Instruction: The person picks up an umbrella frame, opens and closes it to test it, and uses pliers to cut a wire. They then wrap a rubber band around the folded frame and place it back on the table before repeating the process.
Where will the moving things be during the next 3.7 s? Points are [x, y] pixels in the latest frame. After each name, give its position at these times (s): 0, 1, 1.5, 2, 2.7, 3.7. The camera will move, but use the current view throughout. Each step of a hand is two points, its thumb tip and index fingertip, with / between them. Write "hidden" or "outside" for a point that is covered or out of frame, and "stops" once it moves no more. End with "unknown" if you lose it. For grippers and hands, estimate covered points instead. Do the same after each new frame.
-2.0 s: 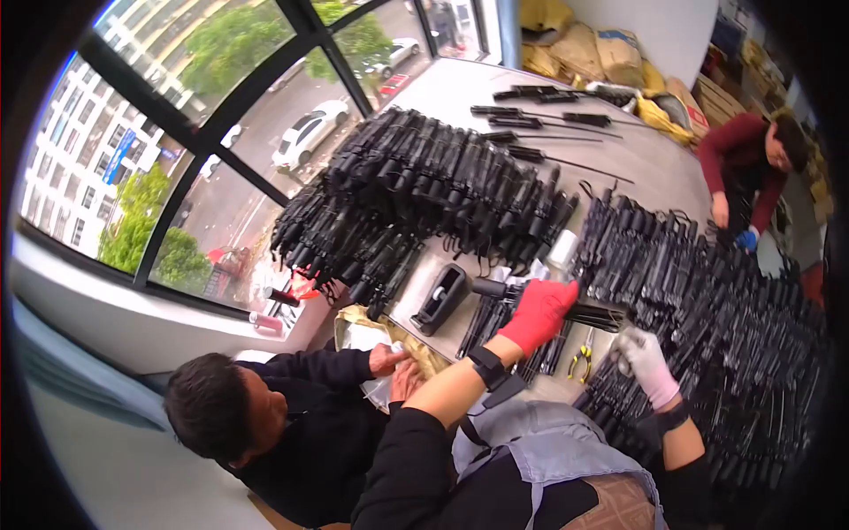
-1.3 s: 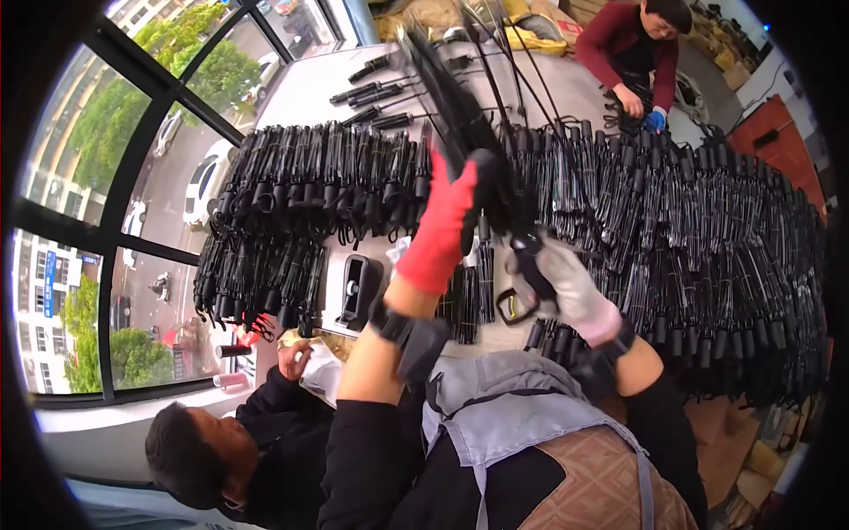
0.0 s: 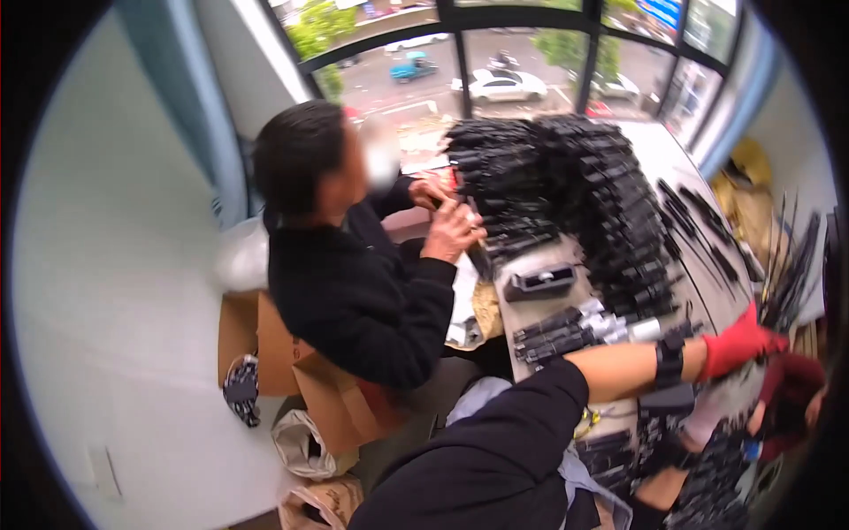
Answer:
black folding umbrella frame: [776, 311] [725, 275] [730, 325] [752, 315] [738, 273] [674, 336]
left hand: [782, 338]/[776, 305] [716, 178]/[725, 193] [757, 329]/[750, 342] [762, 324]/[754, 328] [689, 208]/[684, 194] [701, 300]/[709, 313]
right hand: [730, 366]/[750, 353] [658, 479]/[649, 459] [714, 405]/[699, 392] [695, 377]/[713, 369] [677, 454]/[662, 441] [665, 399]/[677, 381]

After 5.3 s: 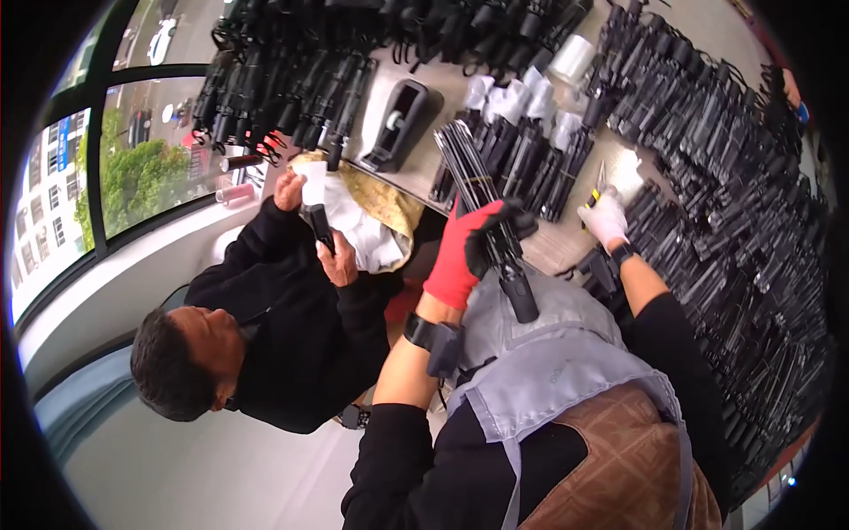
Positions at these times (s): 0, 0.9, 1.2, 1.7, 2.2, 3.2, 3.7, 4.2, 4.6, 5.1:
black folding umbrella frame: [488, 223] [330, 104] [330, 104] [330, 104] [330, 104] [330, 104] hidden hidden hidden hidden
black folding umbrella frame: hidden [660, 110] [670, 106] [661, 118] [598, 161] [529, 191] [550, 197] [579, 175] [600, 252] [723, 151]
left hand: [495, 201]/[494, 182] [511, 151]/[504, 132] [595, 185]/[588, 137] [578, 159]/[566, 135] [591, 244]/[615, 222] [545, 193]/[539, 155] [567, 231]/[542, 161] [586, 183]/[594, 147] [602, 271]/[616, 249] [789, 202]/[803, 194]
right hand: [584, 208]/[610, 191] [678, 70]/[705, 77] [690, 65]/[712, 66] [673, 134]/[680, 119] [626, 181]/[595, 154] [602, 265]/[596, 239] [571, 222]/[572, 210] [631, 220]/[628, 230] [697, 288]/[688, 301] [703, 281]/[662, 264]

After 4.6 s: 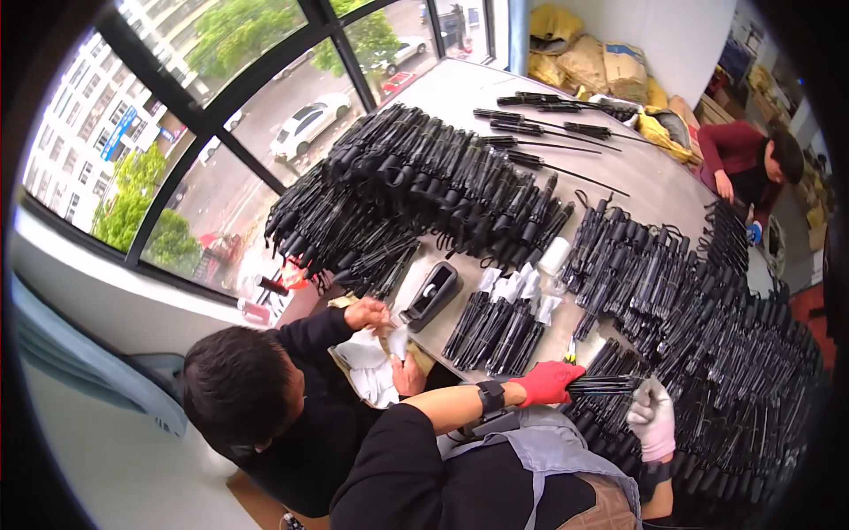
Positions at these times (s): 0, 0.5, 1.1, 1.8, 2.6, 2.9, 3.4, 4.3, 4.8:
black folding umbrella frame: [570, 387] [628, 273] [617, 242] [670, 183] [628, 232] [684, 238] [686, 198] [614, 190] [649, 245]
left hand: [572, 395]/[582, 377] [643, 266]/[672, 265] [638, 227]/[645, 230] [692, 222]/[678, 205] [573, 69]/[593, 77] [706, 219]/[701, 214] [696, 221]/[693, 220] [494, 121]/[565, 114] [670, 219]/[675, 221]
right hand: [647, 382]/[641, 392] [634, 350]/[606, 351] [625, 313]/[614, 318] [652, 258]/[653, 241] [664, 393]/[643, 395] [676, 318]/[661, 312] [665, 277]/[660, 261] [654, 397]/[634, 393] [637, 344]/[667, 311]

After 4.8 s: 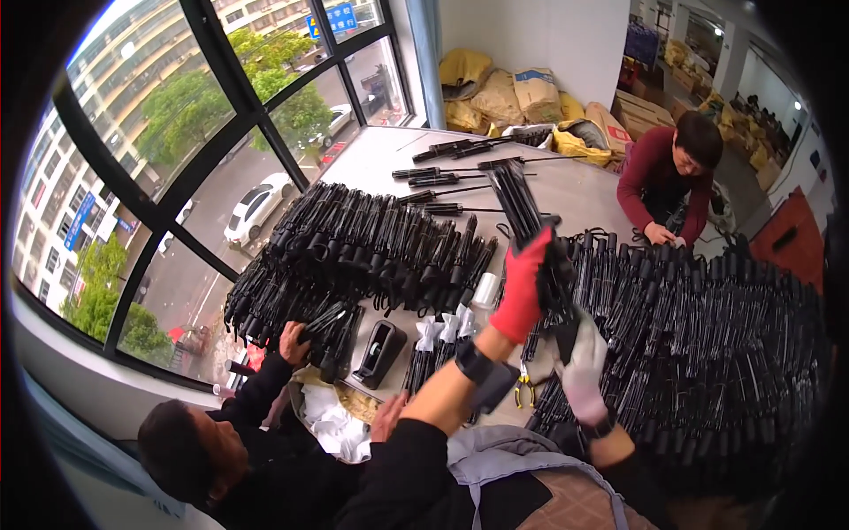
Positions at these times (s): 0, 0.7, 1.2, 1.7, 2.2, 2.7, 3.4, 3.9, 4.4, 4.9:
black folding umbrella frame: [540, 258] [499, 318] [443, 316] [318, 329] hidden hidden hidden hidden hidden hidden
black folding umbrella frame: hidden hidden hidden hidden [546, 339] [491, 356] [480, 369] [513, 315] [510, 295] [511, 185]
left hand: [546, 228]/[557, 228] [520, 338]/[520, 319] [455, 324]/[448, 303] [341, 325]/[338, 308] [529, 344]/[529, 314] [511, 365]/[491, 329] [500, 377]/[501, 345] [526, 296]/[542, 290] [527, 285]/[536, 287] [543, 239]/[543, 237]
right hand: [564, 351]/[579, 313] [563, 310]/[563, 271] [516, 317]/[511, 321] [543, 346]/[550, 345] [559, 333]/[550, 341] [503, 349]/[504, 336] [552, 367]/[545, 379] [545, 377]/[526, 382] [530, 353]/[523, 356] [535, 267]/[534, 248]

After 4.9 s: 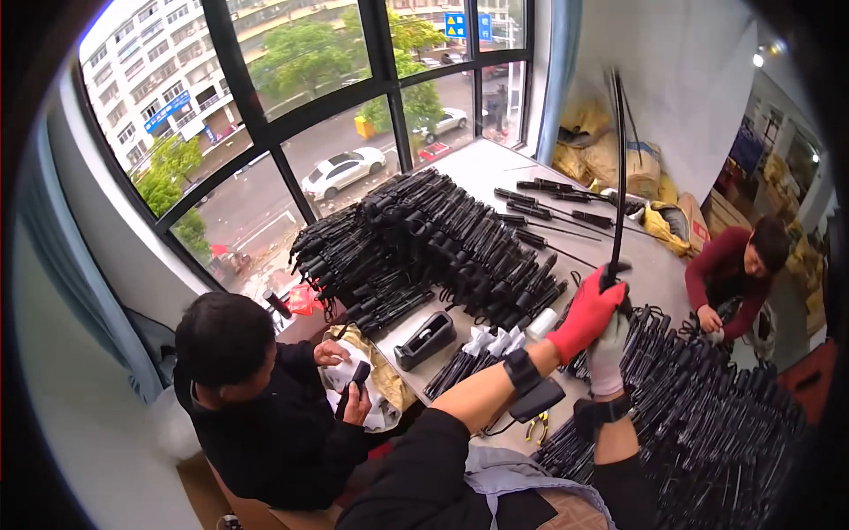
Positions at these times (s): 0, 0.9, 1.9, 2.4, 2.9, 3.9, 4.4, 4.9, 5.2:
black folding umbrella frame: [616, 232] [570, 278] [631, 240] [605, 217] [585, 282] [589, 318] [542, 332] [485, 292] [391, 289]
left hand: [628, 281]/[627, 280] [521, 165]/[553, 171] [651, 267]/[646, 278] [608, 328]/[605, 314] [547, 175]/[570, 188] [566, 357]/[570, 341] [538, 335]/[541, 338] [486, 317]/[481, 314] [396, 297]/[395, 280]
right hand: [608, 308]/[612, 294] [615, 427]/[593, 430] [611, 325]/[621, 309] [606, 368]/[603, 362] [612, 441]/[592, 443] [608, 328]/[613, 300] [566, 357]/[556, 367] [545, 363]/[537, 375] [614, 362]/[624, 357]

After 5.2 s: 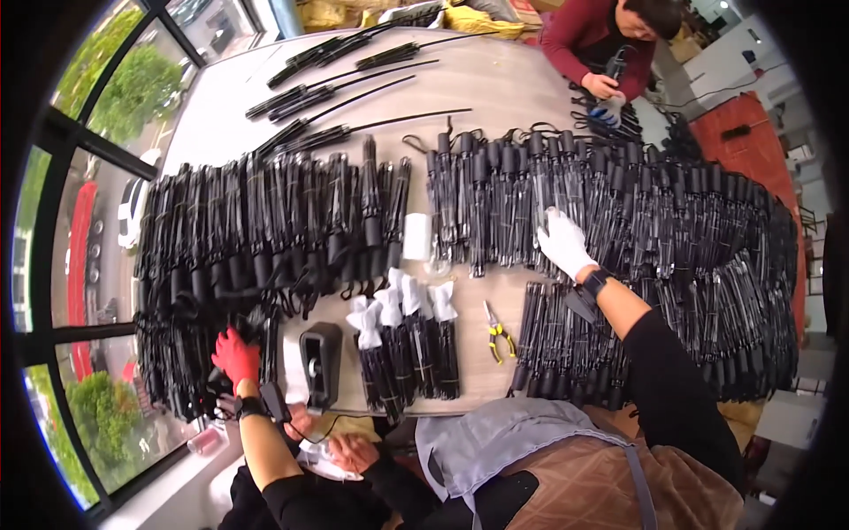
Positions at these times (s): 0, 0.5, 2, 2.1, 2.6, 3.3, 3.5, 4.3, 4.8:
black folding umbrella frame: [239, 351] [277, 331] hidden hidden hidden hidden hidden hidden hidden
black folding umbrella frame: [547, 212] [564, 202] [494, 313] [511, 314] [613, 273] [436, 94] [449, 94] [594, 255] [490, 84]
left hand: [251, 343]/[234, 328] [467, 282]/[466, 249] [502, 343]/[509, 299] [545, 307]/[550, 270] [659, 288]/[655, 254] [598, 287]/[574, 279] [568, 304]/[547, 285] [655, 279]/[629, 258] [613, 289]/[582, 286]
right hand: [539, 227]/[546, 211] [565, 199]/[571, 191] [549, 380]/[533, 361] [557, 367]/[562, 335] [592, 357]/[572, 337] [564, 312]/[533, 291] [572, 320]/[552, 308] [613, 319]/[579, 318] [553, 301]/[538, 272]

